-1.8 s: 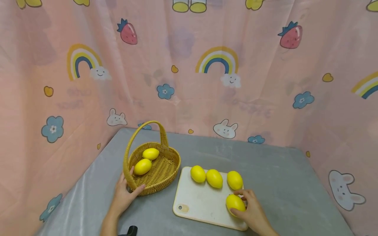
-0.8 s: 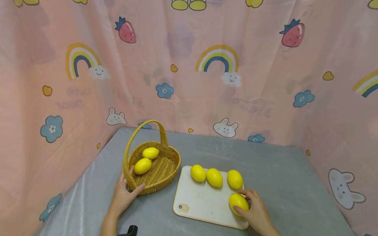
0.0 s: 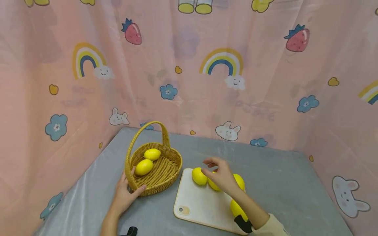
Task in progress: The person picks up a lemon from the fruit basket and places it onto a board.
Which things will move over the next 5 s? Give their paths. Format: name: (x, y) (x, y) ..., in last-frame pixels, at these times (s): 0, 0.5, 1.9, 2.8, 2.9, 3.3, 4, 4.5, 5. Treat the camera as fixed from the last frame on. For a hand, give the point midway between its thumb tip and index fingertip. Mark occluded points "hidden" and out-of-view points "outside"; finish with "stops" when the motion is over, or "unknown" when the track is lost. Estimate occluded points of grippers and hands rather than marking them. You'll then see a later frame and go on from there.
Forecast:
right hand: (207, 166) (173, 153) (145, 169) (152, 168) (152, 168) (150, 170) (150, 171) (150, 169) (154, 161)

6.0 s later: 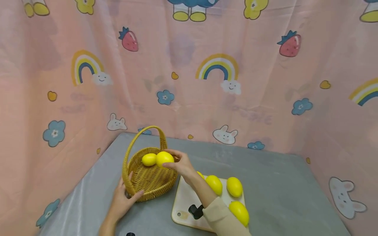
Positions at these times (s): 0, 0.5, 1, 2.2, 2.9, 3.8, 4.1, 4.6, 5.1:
yellow lemon: (165, 160) (176, 164) (194, 183) (213, 215) (217, 214) (220, 211) stops
right hand: (169, 156) (181, 161) (197, 178) (215, 212) (219, 209) (216, 191) (199, 177) (173, 164) (157, 158)

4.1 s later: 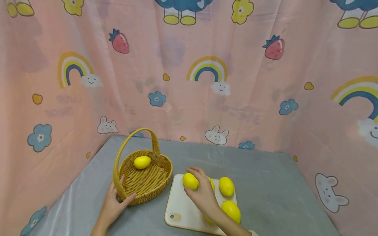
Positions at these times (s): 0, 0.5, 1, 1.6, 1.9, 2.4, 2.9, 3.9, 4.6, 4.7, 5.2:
yellow lemon: (142, 162) (142, 162) (142, 162) (139, 162) (140, 163) (139, 164) (139, 164) (134, 186) (134, 190) (135, 189) (145, 169)
right hand: (190, 177) (165, 165) (148, 159) (144, 165) (145, 166) (144, 164) (144, 165) (137, 183) (138, 189) (138, 189) (148, 166)

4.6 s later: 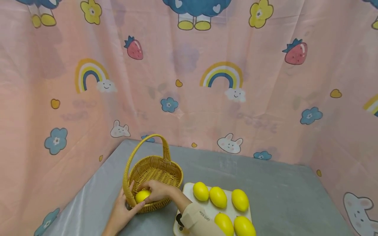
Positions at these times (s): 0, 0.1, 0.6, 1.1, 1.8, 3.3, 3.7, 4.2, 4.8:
yellow lemon: (143, 197) (145, 196) (155, 175) (160, 188) (155, 188) (201, 210) (198, 219) stops
right hand: (147, 196) (147, 196) (158, 173) (161, 184) (158, 186) (204, 207) (201, 217) stops

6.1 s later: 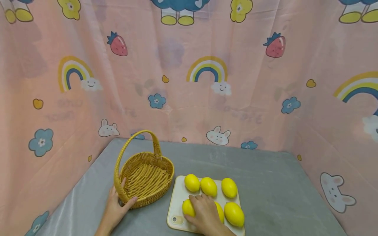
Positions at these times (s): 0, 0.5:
right hand: (192, 205) (202, 195)

